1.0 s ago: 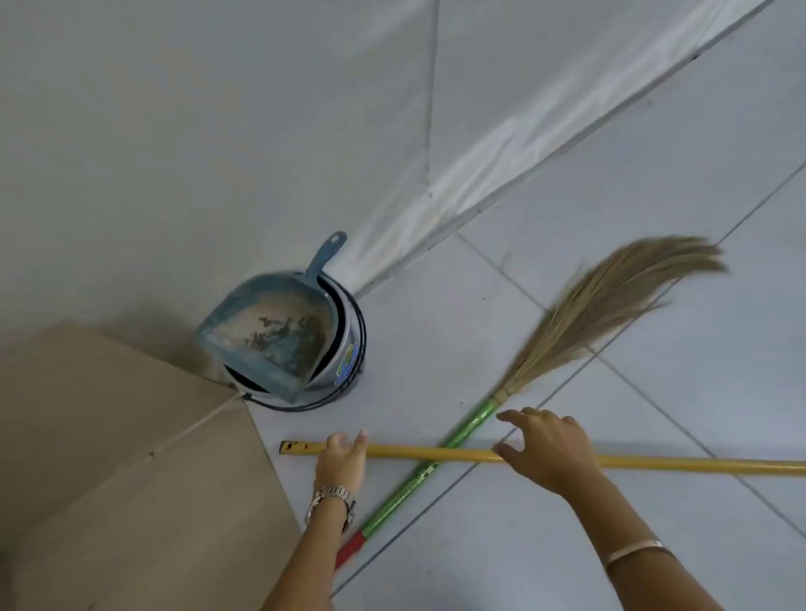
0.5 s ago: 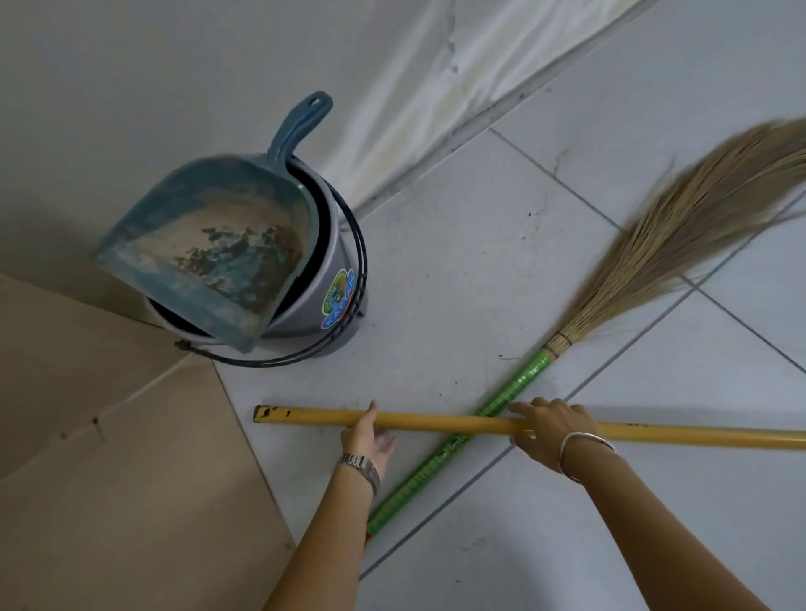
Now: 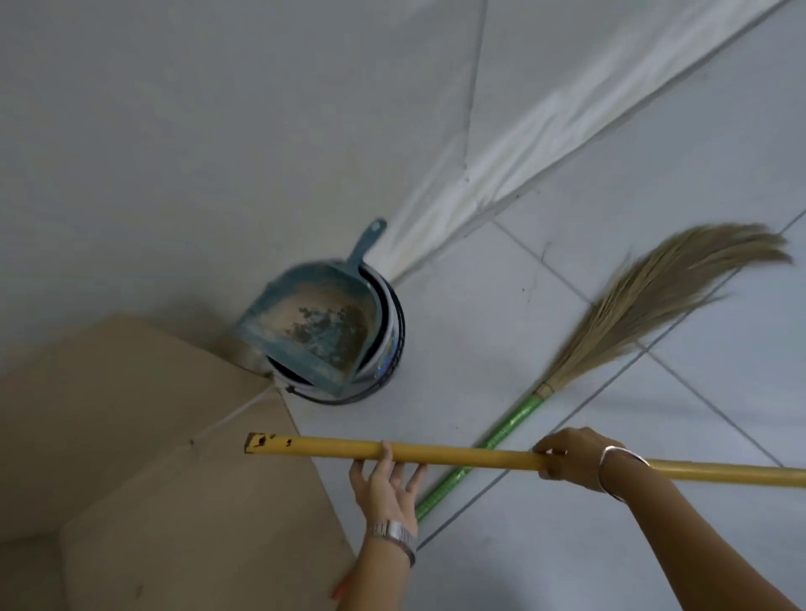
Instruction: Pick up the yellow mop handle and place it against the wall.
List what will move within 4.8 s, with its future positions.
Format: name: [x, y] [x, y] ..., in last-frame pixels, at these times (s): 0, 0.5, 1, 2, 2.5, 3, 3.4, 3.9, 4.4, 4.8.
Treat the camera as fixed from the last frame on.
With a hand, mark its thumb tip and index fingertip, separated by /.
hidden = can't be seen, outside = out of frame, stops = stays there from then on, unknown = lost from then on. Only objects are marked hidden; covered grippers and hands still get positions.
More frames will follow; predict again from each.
yellow-handled mop with blue head: [693, 471] hidden hidden hidden hidden hidden hidden hidden [21, 478] [21, 478]

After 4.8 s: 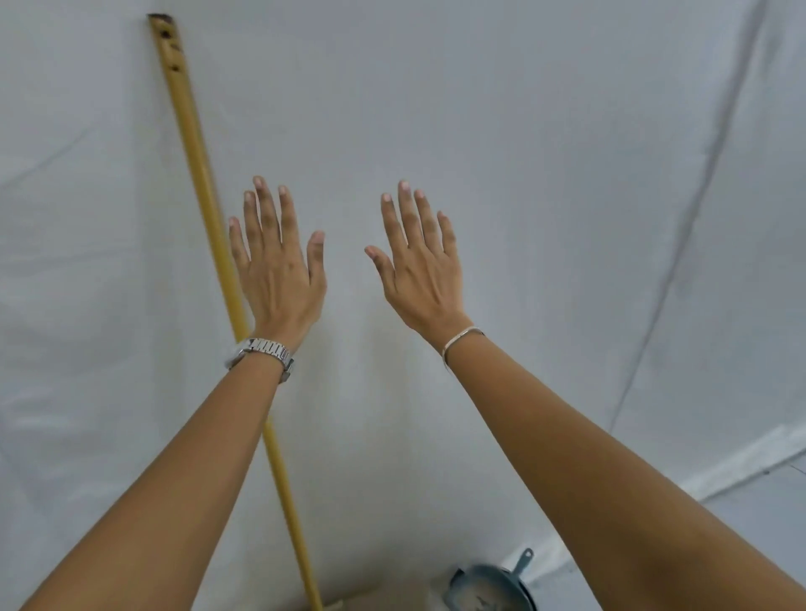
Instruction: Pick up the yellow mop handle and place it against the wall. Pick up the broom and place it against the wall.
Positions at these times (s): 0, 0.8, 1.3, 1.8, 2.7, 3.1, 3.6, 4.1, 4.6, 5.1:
left hand: [314, 230]/[278, 187] [635, 458]/[590, 426] outside outside outside [539, 518]/[522, 504] [598, 426]/[592, 400] [328, 432]/[310, 407] [168, 499]/[159, 474] [151, 535]/[132, 523]
right hand: [374, 245]/[394, 197] [672, 450]/[674, 418] outside outside outside [568, 590]/[559, 575] [573, 539]/[579, 515] [348, 561]/[348, 524] outside/[186, 583] [169, 606]/[166, 585]

